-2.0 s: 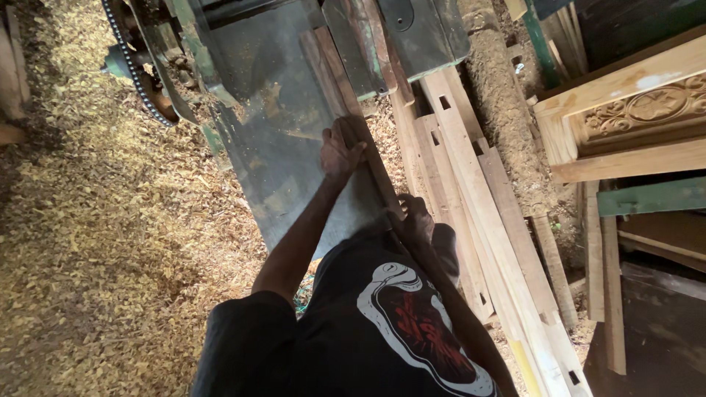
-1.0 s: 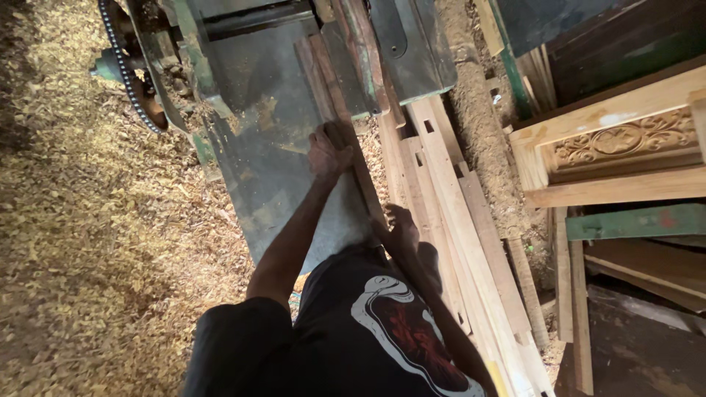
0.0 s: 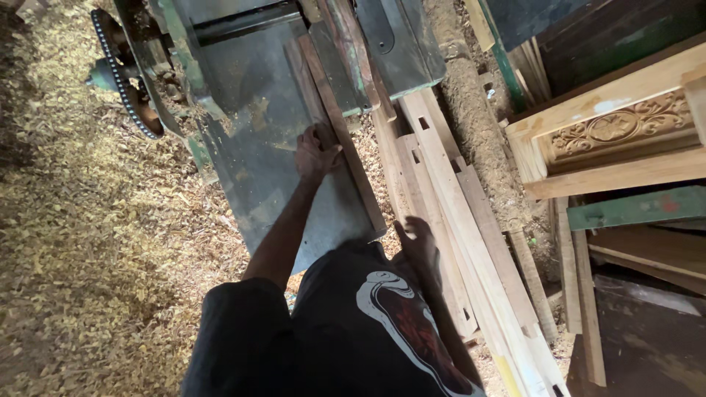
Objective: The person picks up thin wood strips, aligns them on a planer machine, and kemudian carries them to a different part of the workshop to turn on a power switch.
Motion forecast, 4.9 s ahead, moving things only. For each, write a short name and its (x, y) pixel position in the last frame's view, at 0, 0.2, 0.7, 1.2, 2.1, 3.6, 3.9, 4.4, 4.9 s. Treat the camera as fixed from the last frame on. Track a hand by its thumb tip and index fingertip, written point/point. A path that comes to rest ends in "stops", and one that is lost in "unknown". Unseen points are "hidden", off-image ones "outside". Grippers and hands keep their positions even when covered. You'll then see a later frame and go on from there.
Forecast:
thin wood strip: (343, 135) (343, 135) (364, 176) (378, 181) (327, 139) (273, 167) (273, 159) (275, 155) (268, 157)
thin wood strip: (320, 125) (321, 126) (324, 117) (316, 106) (323, 141) hidden hidden hidden hidden
left hand: (340, 150)/(314, 128) (341, 150)/(315, 126) (340, 152)/(318, 123) (339, 141)/(319, 121) (331, 110)/(308, 104) (290, 139)/(271, 126) (291, 123)/(271, 109) (293, 119)/(275, 103) (293, 86)/(275, 53)
right hand: (396, 224)/(408, 218) (370, 214)/(385, 200) (413, 268)/(415, 261) (403, 276)/(416, 272) (357, 218)/(359, 210) (419, 245)/(418, 240) (418, 248)/(417, 245) (417, 250)/(416, 246) (413, 253)/(411, 249)

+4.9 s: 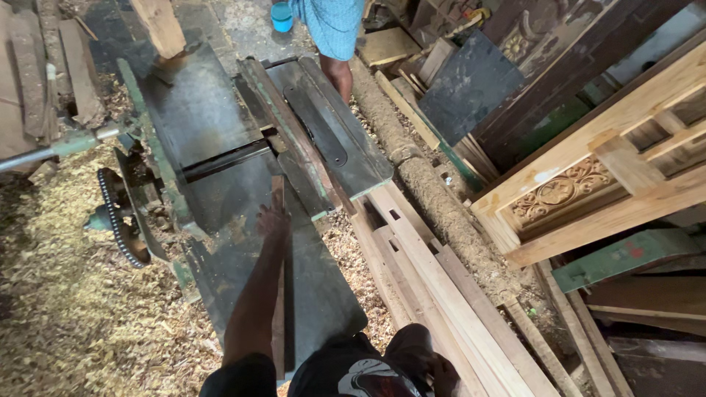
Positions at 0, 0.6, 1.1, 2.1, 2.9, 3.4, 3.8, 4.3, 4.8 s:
thin wood strip: (278, 278) (276, 271) (274, 273) (275, 305) (270, 321) (264, 318) (263, 316) (262, 320) (269, 309)
left hand: (290, 214)/(273, 194) (289, 204)/(275, 172) (287, 205)/(278, 169) (286, 223)/(286, 218) (286, 251)/(269, 247) (279, 248)/(260, 242) (278, 245)/(260, 239) (279, 245)/(259, 241) (285, 241)/(266, 233)
right hand: (430, 341)/(428, 337) (429, 341)/(428, 341) (424, 344)/(421, 346) (417, 351)/(417, 347) (339, 339)/(376, 300) (344, 341)/(387, 304) (372, 340)/(425, 315) (482, 370)/(542, 388) (407, 356)/(410, 342)

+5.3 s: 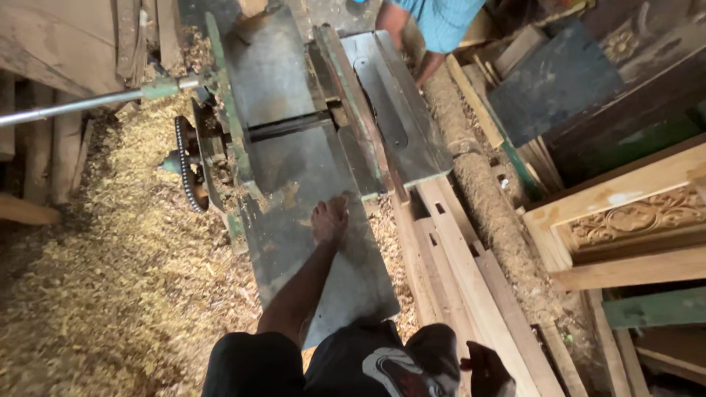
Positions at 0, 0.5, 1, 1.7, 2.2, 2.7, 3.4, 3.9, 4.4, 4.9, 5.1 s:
thin wood strip: (322, 273) (319, 273) (317, 272) (318, 273) (319, 272) (316, 272) (318, 270) (315, 268) (316, 264) (306, 263) (301, 260)
left hand: (348, 211)/(329, 202) (342, 210)/(325, 199) (340, 210)/(323, 201) (341, 209)/(322, 202) (342, 209)/(324, 201) (340, 209)/(322, 200) (341, 206)/(323, 197) (341, 202)/(323, 190) (343, 198)/(325, 187) (339, 199)/(320, 183) (329, 228)/(308, 209)
right hand: (474, 349)/(471, 344) (462, 337)/(470, 338) (444, 326)/(448, 323) (445, 321)/(450, 322) (446, 326)/(450, 323) (441, 325)/(445, 324) (445, 332)/(447, 327) (442, 329)/(445, 325) (446, 321)/(451, 315) stops

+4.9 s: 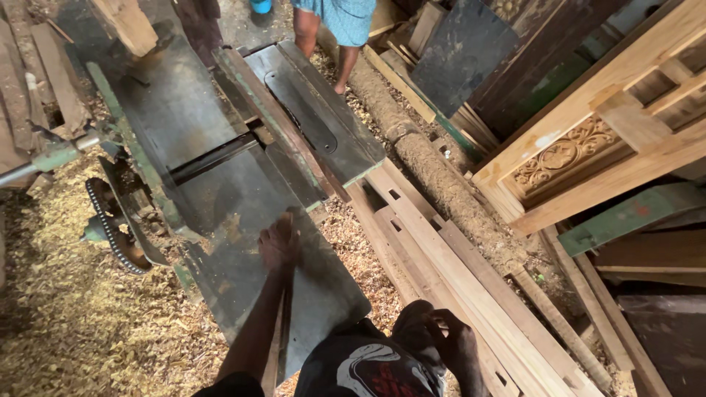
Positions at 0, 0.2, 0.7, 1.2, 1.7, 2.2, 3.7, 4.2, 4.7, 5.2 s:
thin wood strip: (280, 303) (273, 302) (272, 293) (275, 300) (340, 294) (442, 316) (436, 301) (416, 288) (384, 235) (455, 239)
thin wood strip: hidden hidden hidden hidden hidden (443, 320) (439, 309) (438, 297) (449, 311) (423, 289)
left hand: (298, 231)/(276, 220) (294, 261)/(270, 249) (285, 304)/(262, 300) (287, 299)/(266, 291) (337, 314)/(338, 302) (412, 333)/(416, 330) (413, 332)/(411, 325) (410, 321)/(407, 316) (382, 282)/(375, 273) (436, 288)/(433, 279)
right hand: (427, 320)/(430, 315) (427, 321)/(429, 314) (420, 320)/(422, 311) (422, 327)/(426, 321) (411, 333)/(412, 323) (430, 327)/(416, 315) (422, 326)/(416, 321) (416, 322)/(419, 321) (413, 339)/(413, 330) (392, 337)/(388, 314)

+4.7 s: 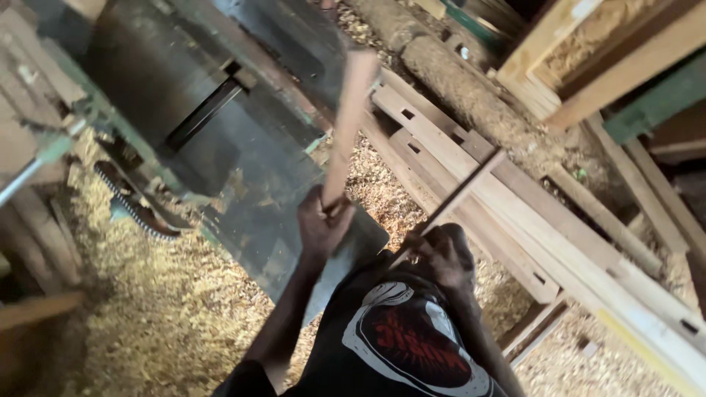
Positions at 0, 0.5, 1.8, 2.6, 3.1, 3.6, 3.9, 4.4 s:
thin wood strip: (340, 160) (399, 139) (491, 387) (405, 338) (406, 383) (437, 299) (502, 394) outside
thin wood strip: (441, 214) (408, 201) (484, 395) (401, 342) (401, 384) (433, 297) (495, 388) outside
left hand: (351, 204)/(344, 198) (392, 191)/(394, 185) (385, 237)/(376, 239) (346, 178)/(333, 177) (414, 188)/(399, 183) (559, 214)/(548, 206) (648, 279)/(634, 271) (648, 383)/(639, 372)
right hand: (412, 249)/(411, 241) (389, 252)/(384, 234) (485, 372)/(477, 387) (400, 328)/(386, 341) (416, 364)/(397, 365) (451, 299)/(436, 292) (506, 383)/(496, 375) outside

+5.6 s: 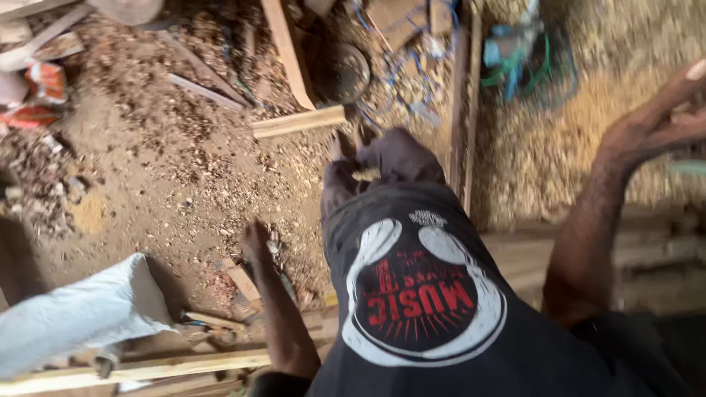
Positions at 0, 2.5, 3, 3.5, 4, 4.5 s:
left hand: (257, 218)/(261, 222) (262, 153)/(266, 162) (266, 136)/(270, 151) (271, 140)/(274, 149) (263, 144)/(265, 153) (294, 107)/(294, 117)

